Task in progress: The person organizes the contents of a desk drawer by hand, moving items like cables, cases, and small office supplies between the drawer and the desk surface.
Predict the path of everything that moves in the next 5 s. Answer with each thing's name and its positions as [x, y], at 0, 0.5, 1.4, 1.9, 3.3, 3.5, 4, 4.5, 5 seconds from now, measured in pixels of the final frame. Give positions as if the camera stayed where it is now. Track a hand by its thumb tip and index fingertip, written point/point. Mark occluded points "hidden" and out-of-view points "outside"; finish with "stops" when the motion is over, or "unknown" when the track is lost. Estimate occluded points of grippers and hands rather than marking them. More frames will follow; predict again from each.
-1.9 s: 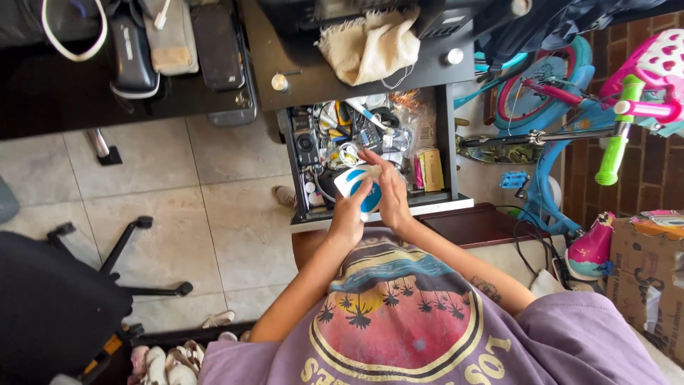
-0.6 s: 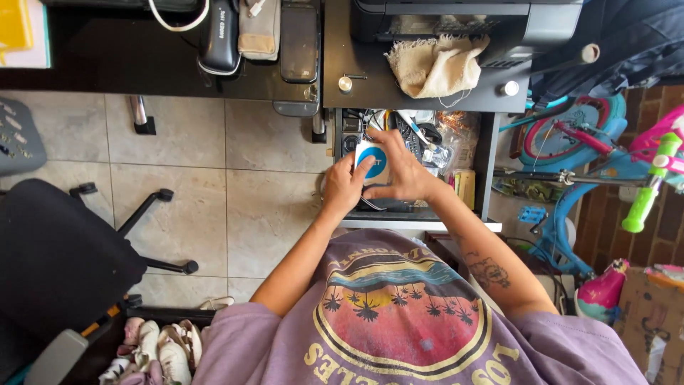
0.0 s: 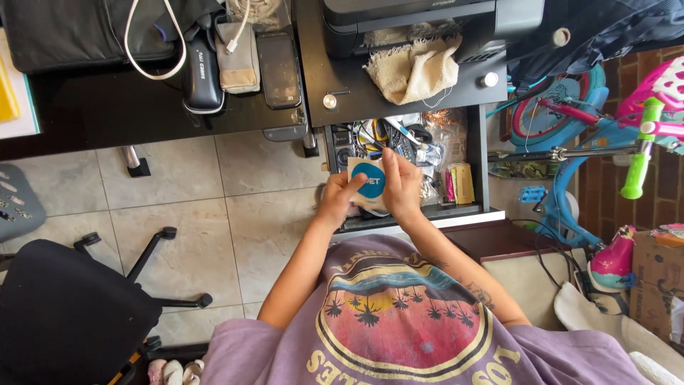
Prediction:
stack of blue and white CIDET stickers: [368, 180] [370, 165] [367, 158] [368, 170] [345, 74] stops
compact digital camera: [343, 153] [343, 153] [343, 153] [343, 153] [343, 153] [344, 161] [344, 173] [361, 157] [340, 136]
left hand: [367, 167]/[364, 184] [369, 143]/[361, 160] [383, 197]/[362, 128] [374, 172]/[375, 170] [347, 167]/[346, 166] [349, 195]/[348, 193] [341, 178]/[335, 176] [354, 180]/[350, 181] [335, 187]/[335, 184]
right hand: [387, 153]/[380, 175] [387, 139]/[386, 169] [368, 135]/[362, 145] [361, 177]/[368, 161] [347, 170]/[355, 156] [340, 169]/[354, 162] [353, 176]/[350, 173] [373, 172]/[368, 150] [350, 157]/[349, 122]

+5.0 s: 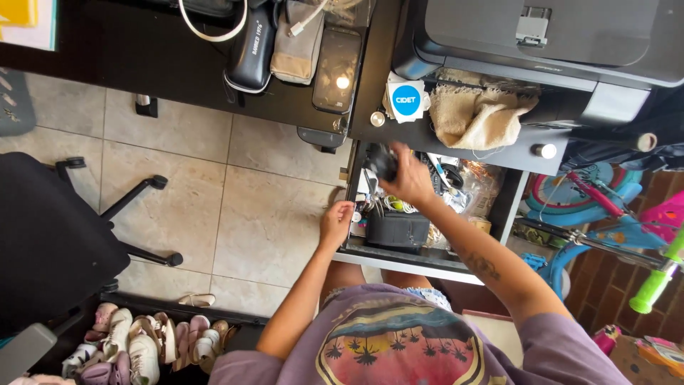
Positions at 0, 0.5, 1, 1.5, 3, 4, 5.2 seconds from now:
compact digital camera: [381, 163] [338, 46] [341, 71] [341, 71] hidden hidden hidden
black zippered pouch: [397, 229] [397, 229] [393, 229] [387, 208] [325, 38] stops
small coiled white cable: hidden hidden hidden hidden [405, 184] [273, 20] [273, 20]
black remote control: [436, 187] [436, 187] [436, 187] [436, 187] [436, 187] [436, 187] [441, 214]
blue and white toothbrush: [439, 171] [439, 171] [439, 171] [439, 171] [439, 171] [439, 171] [454, 204]
left hand: [352, 207]/[353, 203] [339, 206]/[342, 203] [388, 233]/[384, 207] [378, 218]/[367, 214] [412, 185]/[404, 178] [328, 147]/[325, 140] [441, 214]/[434, 212]
right hand: [380, 184]/[392, 148] [320, 62]/[366, 39] [400, 250]/[401, 211] [413, 217]/[435, 187] [410, 188]/[418, 167] [433, 226]/[442, 208] [422, 246]/[448, 225]

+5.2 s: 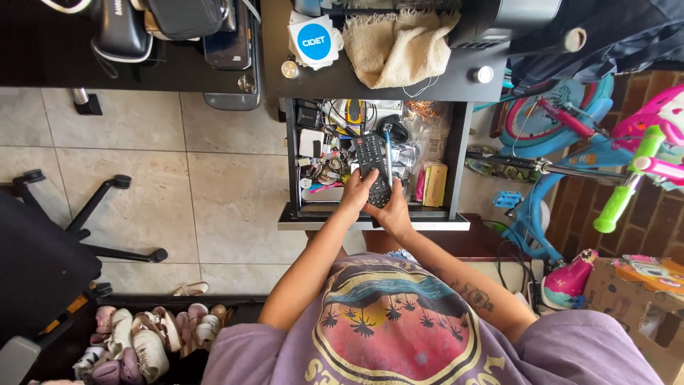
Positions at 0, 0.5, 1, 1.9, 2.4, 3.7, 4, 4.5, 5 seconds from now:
black remote control: [372, 169] [190, 155] outside outside hidden hidden hidden hidden hidden
blue and white toothbrush: [388, 155] [258, 117] [38, 20] [46, 24] [46, 24] hidden hidden hidden hidden
clear bag with orange pieces: [425, 115] [425, 115] [425, 115] [425, 115] [428, 115] [369, 167] [374, 162] [435, 116] [428, 100]
clear printed plastic packet: [431, 141] hidden hidden hidden hidden [423, 135] [432, 134] [436, 143] [453, 98]
left hand: [377, 168]/[374, 168] [184, 138]/[183, 140] outside [114, 83]/[99, 66] [388, 183]/[389, 180] [364, 168]/[352, 159] [369, 161]/[357, 155] [428, 98]/[419, 103] [412, 98]/[421, 90]
right hand: [358, 205]/[387, 179] [285, 147]/[277, 130] [58, 50]/[26, 27] [241, 161]/[237, 156] [427, 117]/[451, 124] [418, 146]/[432, 130] [425, 139]/[435, 137] [424, 161]/[432, 154] [443, 112]/[450, 103]

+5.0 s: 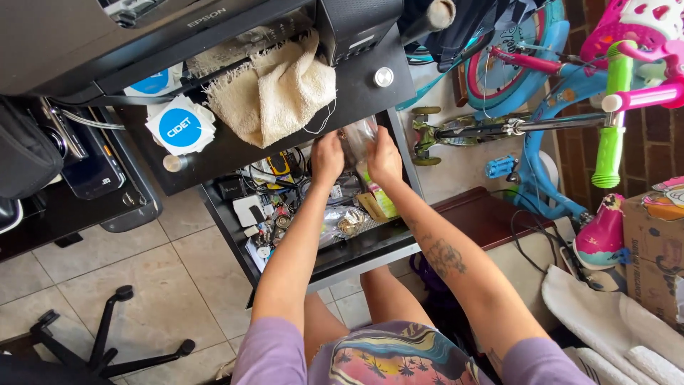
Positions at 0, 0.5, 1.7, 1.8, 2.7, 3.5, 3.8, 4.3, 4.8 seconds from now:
clear printed plastic packet: [361, 139] [381, 135] [378, 148] stops
green sticky note pack: [370, 180] hidden [378, 164] [362, 164] [377, 182] [335, 197] [380, 195] [403, 212] [396, 216]
pink and yellow sticky note pack: [384, 202] hidden [393, 201] [400, 191] [368, 181] [329, 190] [382, 186] [400, 209] [393, 210]
left hand: [334, 141]/[341, 127] [359, 124]/[352, 124] [373, 171]/[367, 167] [353, 165]/[347, 162] [377, 181]/[371, 177] [337, 195]/[331, 187] [382, 196]/[375, 181] [399, 217]/[396, 206] [391, 221]/[396, 199]
right hand: [369, 144]/[374, 131] [359, 174]/[373, 144] [388, 211]/[399, 197] [393, 202]/[411, 181] [378, 197]/[389, 174] [373, 216]/[378, 213] [393, 223]/[393, 224] [405, 232]/[405, 231] [397, 216]/[397, 216]

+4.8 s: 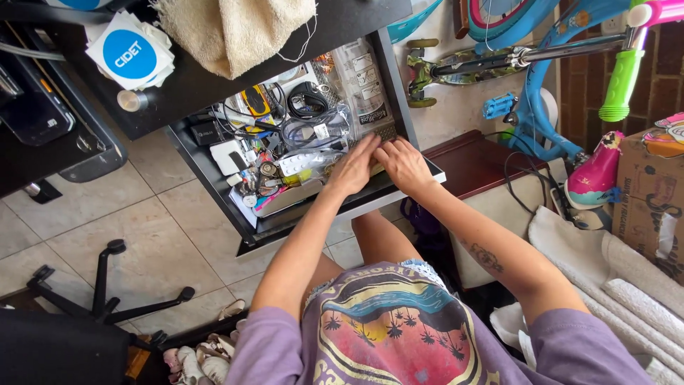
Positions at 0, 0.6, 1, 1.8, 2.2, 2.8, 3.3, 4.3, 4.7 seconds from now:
cream cleaning cloth: [235, 30] [235, 30] [235, 30] [235, 30] [223, 19] [357, 222] [317, 198] [249, 218] [229, 228]
white pill blister pack: [302, 163] [292, 164] [279, 155] [283, 148] stops
left hand: [374, 163]/[380, 139] [343, 175]/[347, 163] [324, 189]/[326, 165] [143, 215]/[137, 212] [139, 189]/[145, 183] [385, 207]/[386, 179] [348, 195]/[348, 198] [283, 227]/[283, 227] [263, 234]/[263, 232]
right hand: [380, 156]/[381, 157] [386, 156]/[378, 151] [385, 161]/[368, 141] [305, 219]/[304, 213] [243, 85]/[214, 37] [403, 208]/[407, 192] [433, 170]/[443, 173] [425, 170]/[439, 175] [426, 172]/[438, 178]

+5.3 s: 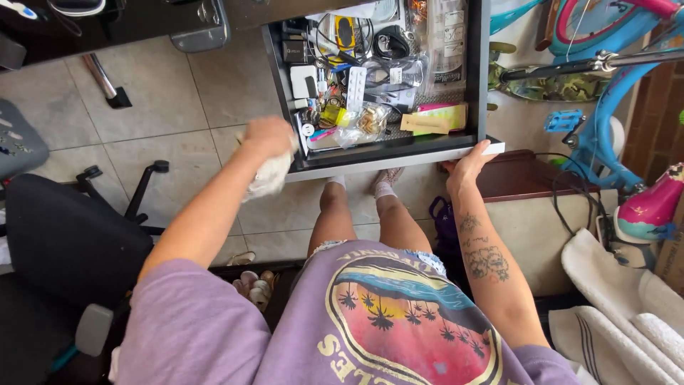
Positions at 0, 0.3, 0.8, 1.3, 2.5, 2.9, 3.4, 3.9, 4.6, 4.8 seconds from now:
cream cleaning cloth: [269, 166] [281, 85] [269, 77] [435, 83] outside outside stops
white pill blister pack: [356, 89] [356, 89] [356, 89] [356, 89] [356, 89] [357, 73] stops
coiled black cable: [392, 43] [392, 43] [392, 43] [392, 43] [389, 21] [386, 16] [382, 8] stops
green plastic tool: hidden hidden hidden hidden hidden hidden [397, 27] [391, 15] [368, 54] [359, 63]
left hand: [291, 141]/[289, 141] [267, 62]/[272, 39] [265, 45]/[272, 26] [460, 47]/[481, 25] outside [357, 86]/[361, 75] [376, 36]/[370, 9] [364, 36]/[361, 9] [349, 34]/[359, 22] [345, 53]/[348, 38]
right hand: [490, 135]/[500, 149] [491, 141]/[498, 149] [494, 138]/[503, 151] [488, 139]/[497, 151] [389, 40]/[401, 19] [381, 19]/outside [387, 33]/[415, 9] [392, 48]/[410, 8] [388, 55]/[382, 17] [388, 62]/[377, 27]

